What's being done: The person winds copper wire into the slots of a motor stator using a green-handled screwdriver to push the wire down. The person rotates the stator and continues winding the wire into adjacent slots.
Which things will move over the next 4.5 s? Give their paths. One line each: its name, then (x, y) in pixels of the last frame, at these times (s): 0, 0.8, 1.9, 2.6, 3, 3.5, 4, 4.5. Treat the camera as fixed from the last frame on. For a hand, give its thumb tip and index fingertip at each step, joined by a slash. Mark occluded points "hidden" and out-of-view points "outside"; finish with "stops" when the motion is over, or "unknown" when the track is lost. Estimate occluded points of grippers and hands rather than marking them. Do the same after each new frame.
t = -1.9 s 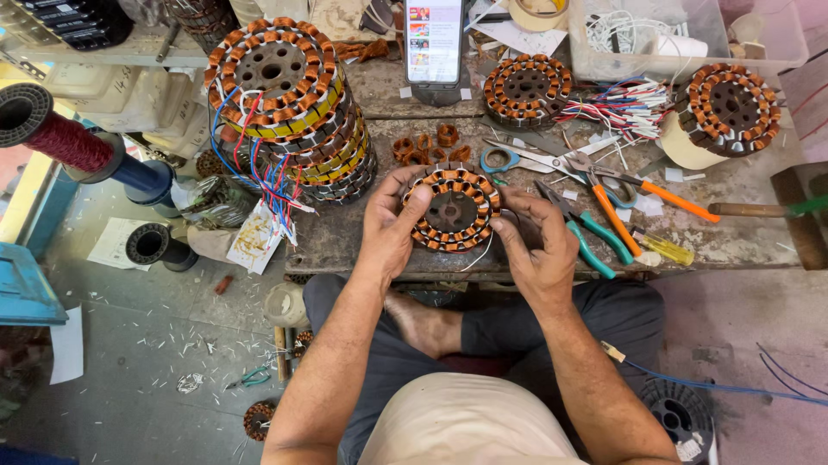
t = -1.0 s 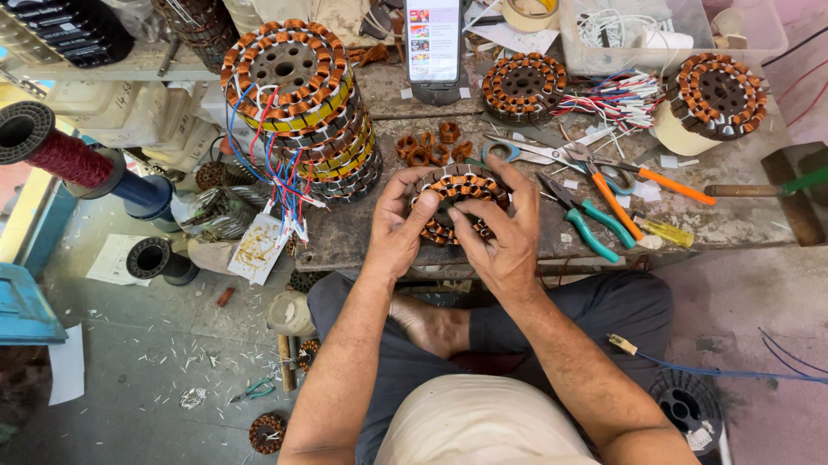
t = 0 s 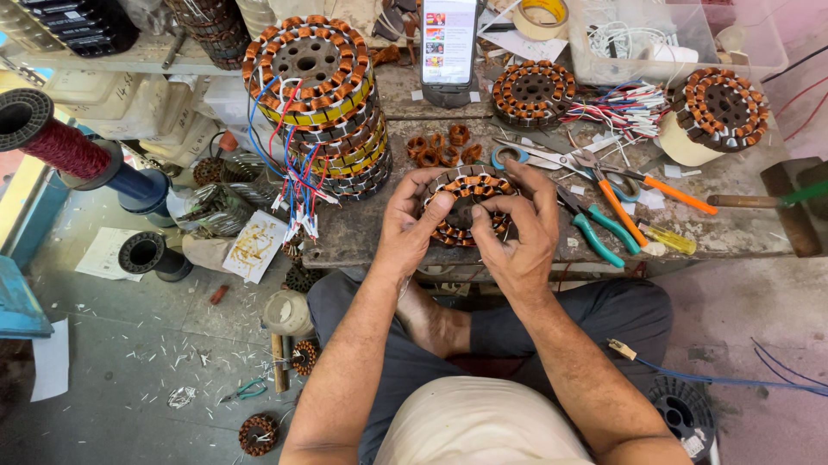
left hand: (448, 198)/(446, 174) (445, 198)/(445, 176) (439, 191)/(440, 172) (443, 192)/(441, 170) (444, 193)/(442, 171) (434, 195)/(433, 171) (454, 209)/(448, 188) (464, 227)/(455, 199)
right hand: (478, 210)/(488, 205) (474, 212)/(483, 206) (471, 205)/(483, 199) (475, 202)/(485, 197) (479, 198)/(487, 191) (495, 207)/(511, 185) (499, 213)/(514, 188) (638, 202)/(642, 191)

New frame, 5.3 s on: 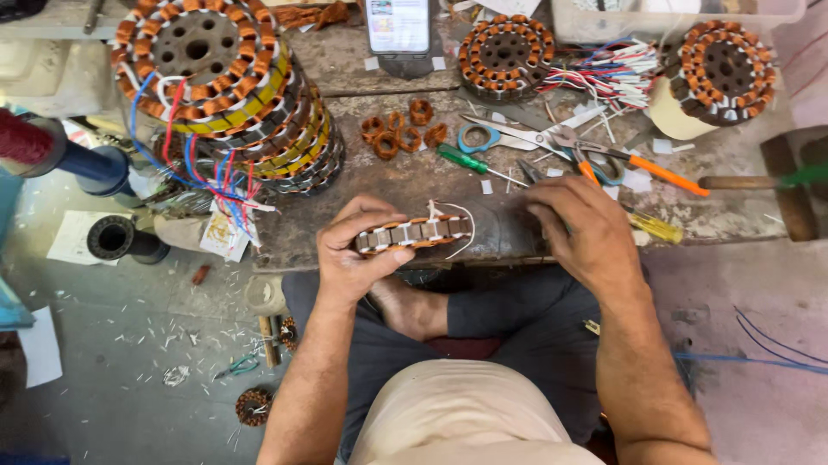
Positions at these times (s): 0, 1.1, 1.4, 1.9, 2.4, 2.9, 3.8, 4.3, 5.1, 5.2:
copper-wound motor stator: (413, 234) (399, 242) (402, 254) (401, 260) (402, 259) (398, 261) (396, 254) (400, 253) (392, 252) (390, 252)
green-handled screwdriver: (476, 165) (531, 252) (504, 294) (492, 345) (495, 343) (489, 334) (484, 327) (476, 336) (431, 317) (428, 310)
left hand: (410, 254)/(398, 219) (394, 263)/(389, 224) (389, 277)/(393, 237) (385, 286)/(394, 245) (386, 287)/(393, 246) (383, 289)/(391, 249) (388, 275)/(394, 238) (394, 274)/(400, 237) stops
right hand: (535, 210)/(533, 194) (492, 253)/(518, 214) (467, 289)/(494, 264) (448, 313)/(480, 321) (448, 313)/(482, 320) (451, 304)/(477, 305) (458, 300)/(480, 301) (448, 305)/(462, 304) (419, 297)/(419, 286) (417, 291)/(413, 282)

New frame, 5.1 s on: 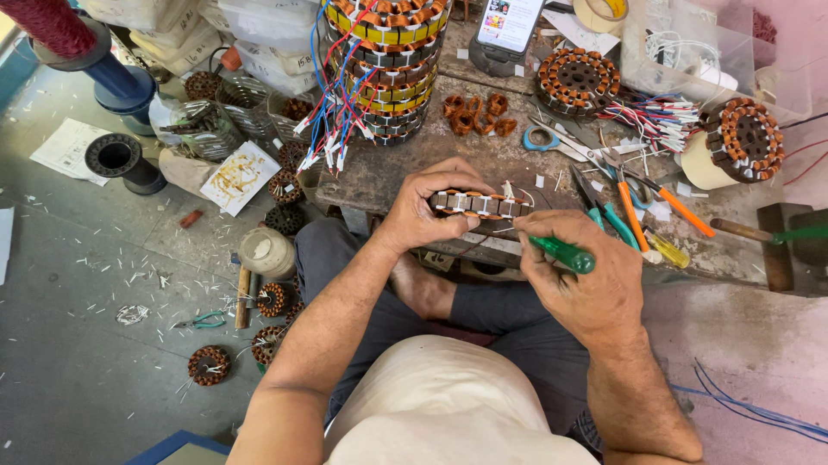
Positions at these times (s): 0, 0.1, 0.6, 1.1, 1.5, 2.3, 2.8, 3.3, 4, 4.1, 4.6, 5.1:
copper-wound motor stator: (480, 205) (478, 205) (477, 198) (482, 190) (484, 189) (483, 198) (526, 235) (513, 242) (505, 244) stops
green-handled screwdriver: (549, 245) (547, 240) (548, 221) (559, 242) (537, 260) (583, 264) (632, 245) (608, 259) (599, 240) (601, 242) (572, 250) (576, 251)
left hand: (473, 221)/(488, 192) (474, 223)/(488, 191) (477, 215)/(491, 183) (477, 197)/(482, 171) (476, 194)/(482, 170) (459, 173)/(464, 166) (504, 239)/(512, 213) (508, 272)/(493, 224) (503, 270)/(481, 226) (501, 269)/(479, 229) (503, 273)/(482, 225) (501, 279)/(478, 226)
right hand: (521, 237)/(538, 221) (519, 232)/(534, 216) (521, 220)/(539, 200) (530, 223)/(549, 219) (510, 237)/(524, 236) (547, 232)/(569, 236) (607, 230)/(596, 221) (582, 246)/(579, 231) (575, 233)/(568, 221) (580, 236)/(593, 215) (571, 256)/(576, 241) (573, 257)/(589, 244)

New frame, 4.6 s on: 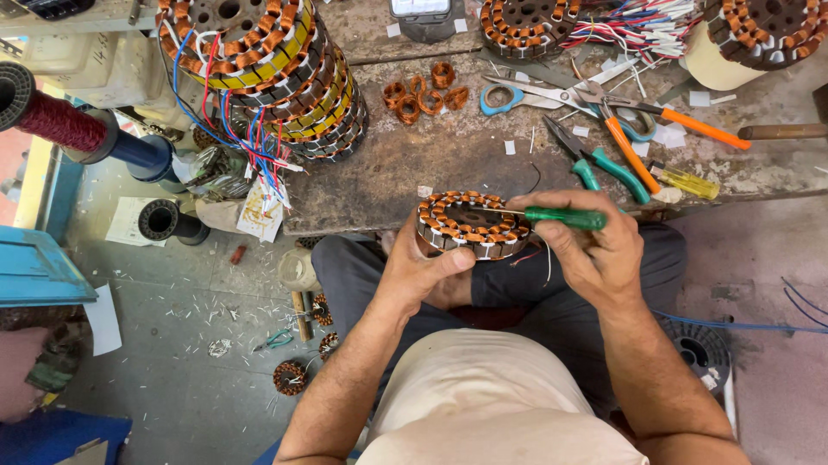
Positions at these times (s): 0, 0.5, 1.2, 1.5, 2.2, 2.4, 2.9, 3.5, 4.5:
green-handled screwdriver: (541, 213) (545, 214) (531, 226) (521, 230) stops
right hand: (540, 221)/(544, 201) (542, 222)/(557, 202) (522, 235)/(539, 216) (508, 242)/(524, 218) stops

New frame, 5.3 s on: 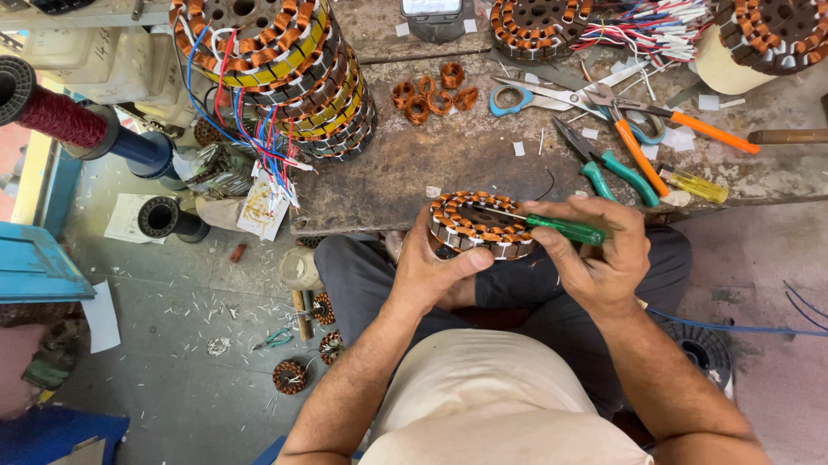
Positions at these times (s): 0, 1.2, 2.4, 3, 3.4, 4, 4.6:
green-handled screwdriver: (542, 222) (533, 210) (530, 211) (530, 210) (563, 210) (566, 181) (536, 218)
right hand: (541, 228)/(574, 204) (563, 235)/(530, 205) (564, 237)/(526, 207) (551, 235)/(521, 206) (570, 226)/(547, 201) (570, 190)/(591, 161) (528, 228)/(562, 205)

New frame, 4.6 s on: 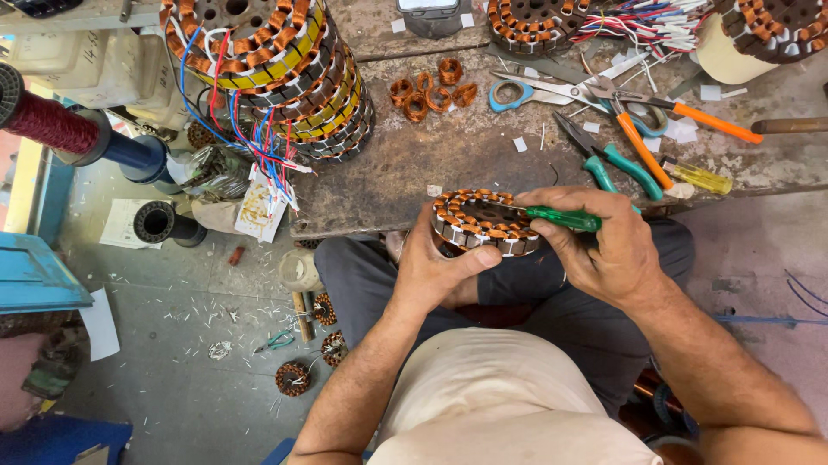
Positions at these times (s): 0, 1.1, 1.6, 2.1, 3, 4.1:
green-handled screwdriver: (541, 213) (540, 166) (546, 214) (535, 219) stops
right hand: (533, 223)/(567, 199) (531, 173)/(559, 145) (545, 231)/(565, 207) (534, 239)/(552, 218) (527, 242)/(548, 221) (526, 243)/(549, 222)

